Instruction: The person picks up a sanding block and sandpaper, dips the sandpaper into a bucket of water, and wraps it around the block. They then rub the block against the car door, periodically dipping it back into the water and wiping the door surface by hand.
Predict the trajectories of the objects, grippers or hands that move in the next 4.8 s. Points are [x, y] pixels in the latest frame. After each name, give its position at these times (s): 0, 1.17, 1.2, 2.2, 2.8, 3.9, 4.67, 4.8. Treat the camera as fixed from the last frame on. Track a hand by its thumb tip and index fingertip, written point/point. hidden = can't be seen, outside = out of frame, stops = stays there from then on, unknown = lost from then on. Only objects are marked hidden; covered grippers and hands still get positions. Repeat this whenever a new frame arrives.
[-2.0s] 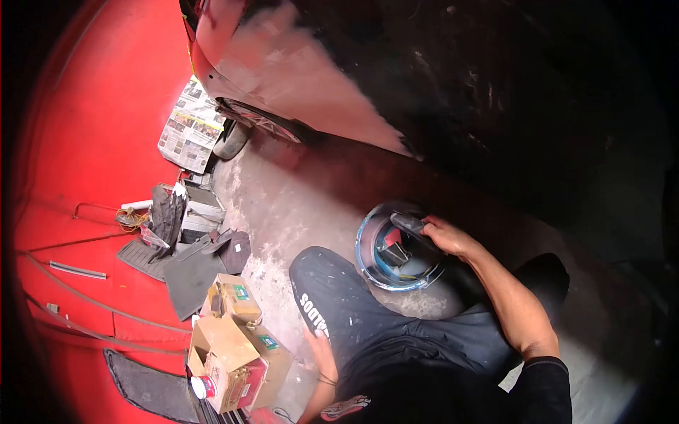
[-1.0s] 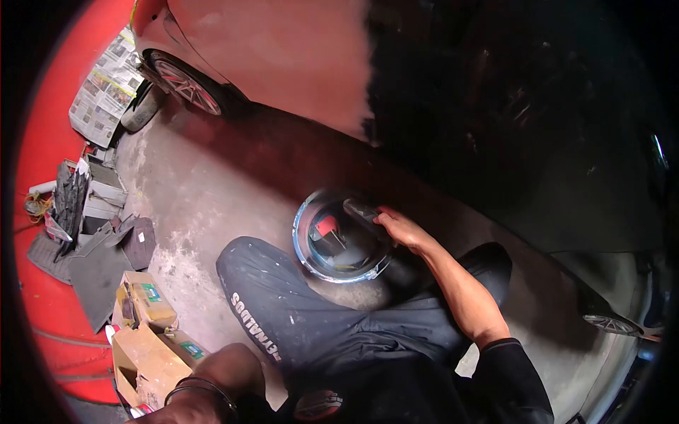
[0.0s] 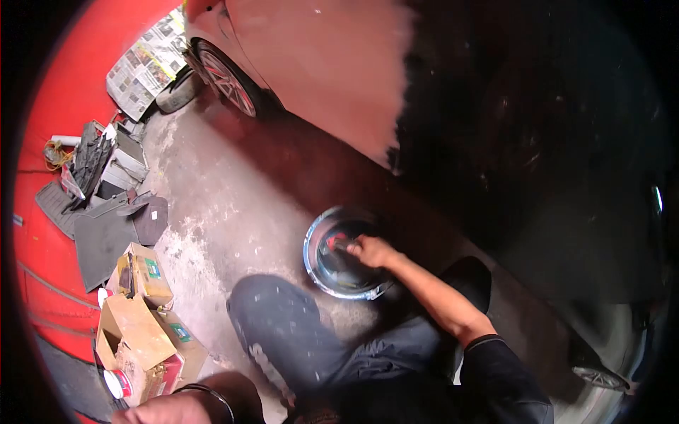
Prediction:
sanding block wrapped in sandpaper: [344, 246] [322, 7] outside [304, 22] [334, 84] [271, 56] [277, 67] [262, 57]
dark bucket with blue-stained rim: [349, 253] [349, 254] [351, 252] [260, 224] [252, 224] [252, 224] [181, 219] [181, 219]
right hand: [345, 247]/[353, 243] [353, 33]/[321, 16] [346, 19]/[313, 4] [332, 35]/[298, 26] [350, 84]/[320, 75] [288, 54]/[268, 55] [289, 64]/[267, 62] [280, 57]/[258, 57]

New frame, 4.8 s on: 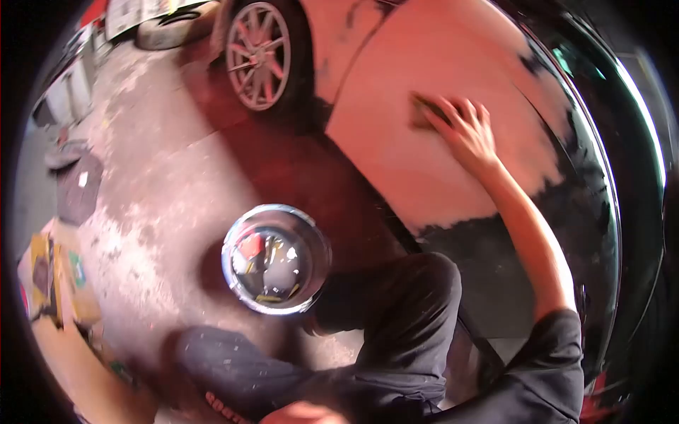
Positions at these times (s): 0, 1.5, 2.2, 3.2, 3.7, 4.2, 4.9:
sanding block wrapped in sandpaper: [430, 110] [403, 24] [365, 57] [376, 100] [453, 195] [493, 218] [479, 156]
left hand: outside [254, 229]/[243, 215] [254, 229]/[243, 216] [254, 229]/[241, 215] [255, 229]/[242, 216] [257, 229]/[246, 215] [258, 229]/[248, 208]
right hand: [448, 129]/[431, 109] [412, 49]/[398, 25] [378, 70]/[358, 55] [391, 107]/[376, 106] [463, 199]/[448, 190] [498, 226]/[482, 216] [491, 171]/[471, 157]

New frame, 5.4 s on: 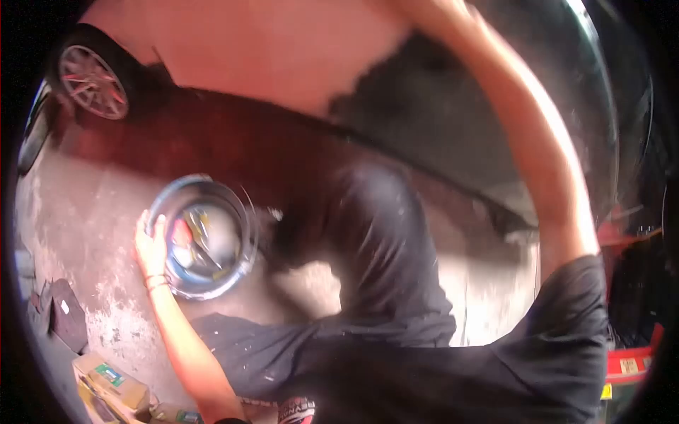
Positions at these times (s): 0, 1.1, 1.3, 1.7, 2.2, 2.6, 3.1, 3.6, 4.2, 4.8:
sanding block wrapped in sandpaper: hidden outside outside outside outside outside outside [393, 2] outside hidden
dark bucket with blue-stained rim: [201, 237] [90, 325] [90, 325] [90, 325] [116, 334] [114, 338] [115, 319] [101, 335] [98, 340] [97, 326]
right hand: outside outside outside outside outside outside outside [423, 24]/[389, 4] outside unknown

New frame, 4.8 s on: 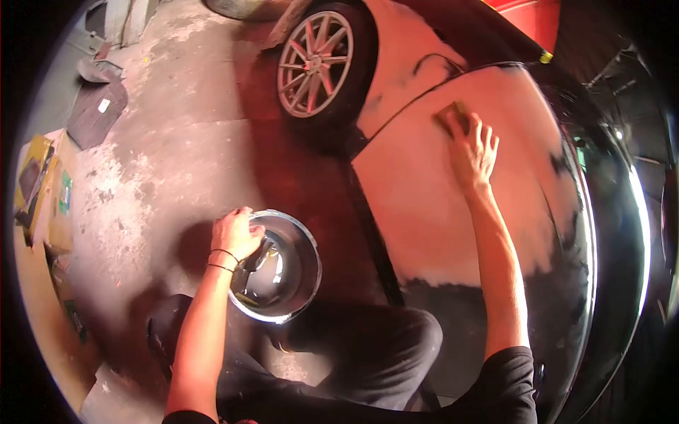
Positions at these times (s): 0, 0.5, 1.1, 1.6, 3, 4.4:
sanding block wrapped in sandpaper: [457, 119] [435, 105] [417, 194] [456, 273] [448, 126] [397, 130]
dark bucket with blue-stained rim: [271, 266] [266, 258] [236, 274] [249, 276] [258, 273] [253, 279]
right hand: [460, 140]/[452, 115] [431, 126]/[426, 102] [426, 204]/[415, 193] [465, 284]/[453, 271] [462, 142]/[445, 126] [408, 145]/[399, 124]

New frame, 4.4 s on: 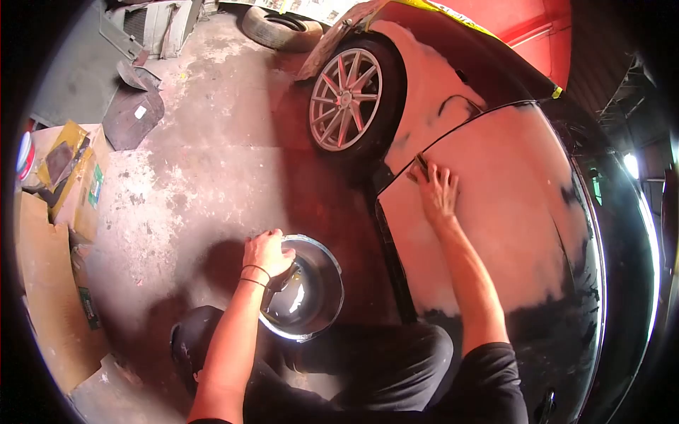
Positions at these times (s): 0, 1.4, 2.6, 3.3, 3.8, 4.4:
sanding block wrapped in sandpaper: [422, 167] [453, 192] [457, 268] [494, 301] [502, 300] [492, 313]
left hand: [290, 250]/[278, 239] [289, 250]/[280, 240] [289, 252]/[279, 239] [292, 251]/[283, 238] [348, 295]/[333, 290] [324, 334]/[321, 329]
right hand: [432, 181]/[424, 162] [459, 208]/[452, 193] [464, 279]/[456, 268] [498, 311]/[492, 297] [510, 315]/[504, 299] [488, 332]/[490, 316]

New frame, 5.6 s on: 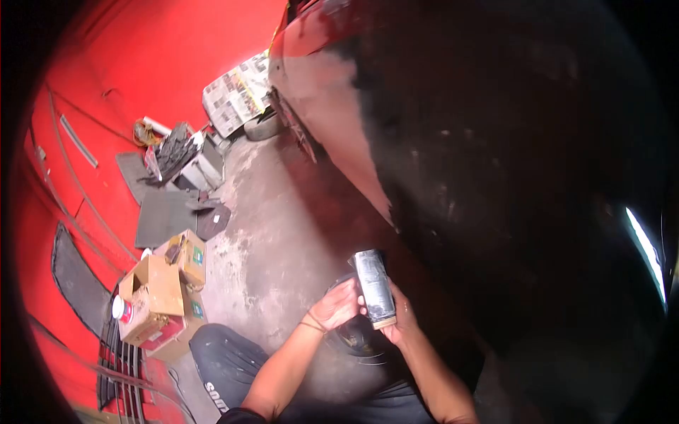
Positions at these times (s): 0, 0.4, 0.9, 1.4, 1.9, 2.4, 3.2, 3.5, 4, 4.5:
sanding block wrapped in sandpaper: [375, 288] [346, 272] [310, 259] [325, 132] [294, 94] [294, 86] [311, 111] [315, 128] [330, 142] [337, 139]
left hand: [347, 285]/[370, 276] [334, 258]/[337, 244] [299, 245]/[305, 244] [339, 137]/[317, 118] [302, 96]/[299, 91] [299, 86]/[297, 84] [318, 127]/[310, 112] [317, 133]/[309, 127] [332, 145]/[323, 140] [339, 144]/[331, 135]
right hand: [387, 277]/[368, 278] [364, 296]/[353, 302] [382, 337]/[387, 337] [290, 86]/[290, 81] [420, 40]/[378, 42] [422, 36]/[378, 41] [398, 42]/[395, 33] [389, 48]/[394, 33] [393, 47]/[390, 34] [387, 47]/[387, 33]

